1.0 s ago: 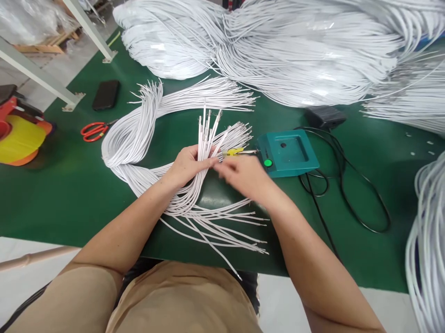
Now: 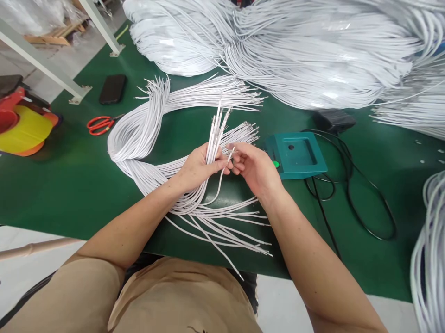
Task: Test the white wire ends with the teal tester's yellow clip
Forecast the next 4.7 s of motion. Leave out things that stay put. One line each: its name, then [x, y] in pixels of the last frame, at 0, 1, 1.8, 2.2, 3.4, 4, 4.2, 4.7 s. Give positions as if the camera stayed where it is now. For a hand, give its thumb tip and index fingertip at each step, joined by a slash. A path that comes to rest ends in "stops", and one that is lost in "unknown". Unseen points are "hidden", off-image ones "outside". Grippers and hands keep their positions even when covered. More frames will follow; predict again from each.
left hand: [236, 162]/[220, 159] [229, 160]/[231, 145] [230, 162]/[231, 148] [231, 163]/[231, 150] [230, 161]/[227, 151] [228, 162]/[226, 153] [227, 160]/[223, 148] [226, 156]/[223, 155]
right hand: [234, 145]/[235, 155] [235, 152]/[234, 159] [235, 148]/[230, 152] [234, 152]/[231, 155] [251, 153]/[245, 154] [265, 144]/[266, 131] [256, 145]/[255, 136] [210, 190]/[213, 194]

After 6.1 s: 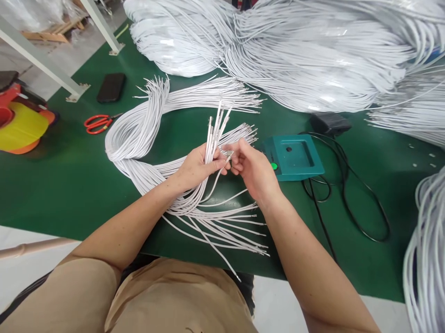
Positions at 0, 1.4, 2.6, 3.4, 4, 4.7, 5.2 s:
left hand: [230, 161]/[215, 159] [227, 159]/[227, 148] [226, 157]/[223, 151] [230, 162]/[216, 159] [229, 160]/[218, 157] [228, 158]/[212, 159] [228, 159]/[232, 145]
right hand: [235, 139]/[231, 154] [247, 157]/[242, 155] [208, 181]/[211, 183] [228, 150]/[230, 159] [230, 147]/[232, 154] [233, 144]/[229, 151] [231, 151]/[229, 156]

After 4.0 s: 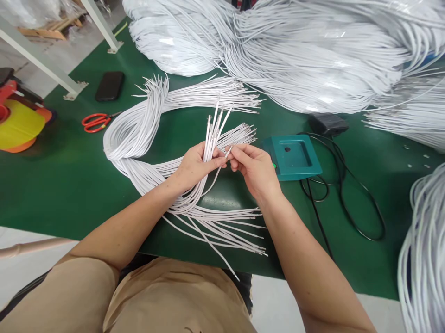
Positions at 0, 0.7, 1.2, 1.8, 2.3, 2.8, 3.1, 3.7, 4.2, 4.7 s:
left hand: [228, 160]/[218, 157] [227, 158]/[211, 158] [227, 159]/[231, 145] [227, 161]/[226, 148] [227, 161]/[227, 149] [223, 160]/[222, 150] [226, 159]/[226, 147] [227, 160]/[227, 148] [228, 159]/[227, 148] [227, 160]/[225, 152]
right hand: [229, 147]/[231, 154] [233, 144]/[228, 151] [230, 151]/[229, 156] [248, 156]/[242, 154] [247, 153]/[239, 158] [263, 143]/[264, 131] [247, 144]/[240, 144] [238, 154]/[235, 159] [251, 156]/[245, 158] [253, 153]/[246, 156]

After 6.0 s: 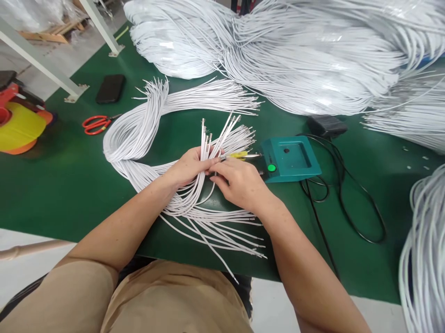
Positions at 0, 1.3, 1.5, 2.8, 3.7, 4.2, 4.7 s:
left hand: [223, 159]/[223, 153] [226, 162]/[215, 160] [227, 164]/[216, 162] [228, 167]/[232, 157] [224, 161]/[224, 149] [225, 163]/[226, 150] [225, 164]/[226, 153]
right hand: [216, 173]/[211, 173] [232, 143]/[230, 147] [227, 148]/[230, 153] [229, 161]/[235, 165] [243, 154]/[239, 151] [246, 156]/[238, 158] [248, 151]/[245, 145]

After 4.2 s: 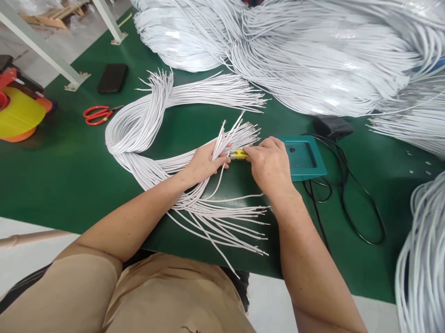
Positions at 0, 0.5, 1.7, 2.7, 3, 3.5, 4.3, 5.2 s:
left hand: [230, 160]/[231, 147] [231, 161]/[232, 150] [234, 161]/[232, 146] [230, 160]/[228, 147] [229, 161]/[229, 148] [230, 161]/[229, 150] [232, 160]/[235, 147] [234, 160]/[222, 154]
right hand: [251, 154]/[243, 156] [254, 149]/[251, 143] [236, 147]/[234, 157] [249, 152]/[246, 153] [252, 156]/[247, 153] [252, 152]/[248, 151] [237, 148]/[233, 159] [228, 150]/[233, 157]

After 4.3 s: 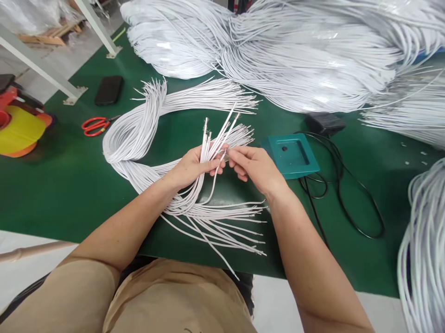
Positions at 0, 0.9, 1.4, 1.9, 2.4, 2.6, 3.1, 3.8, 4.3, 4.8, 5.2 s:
left hand: [224, 162]/[228, 149] [226, 162]/[215, 157] [225, 161]/[213, 156] [226, 161]/[214, 158] [223, 159]/[220, 148] [222, 162]/[227, 142] [222, 162]/[225, 148] [223, 165]/[223, 151] stops
right hand: [228, 150]/[226, 161] [218, 153]/[225, 159] [227, 143]/[230, 148] [227, 152]/[228, 155] [225, 148]/[225, 152] [225, 152]/[228, 158] [227, 153]/[224, 161] [249, 154]/[240, 156] [262, 143]/[265, 132] [203, 184]/[204, 186] [222, 156]/[224, 163]

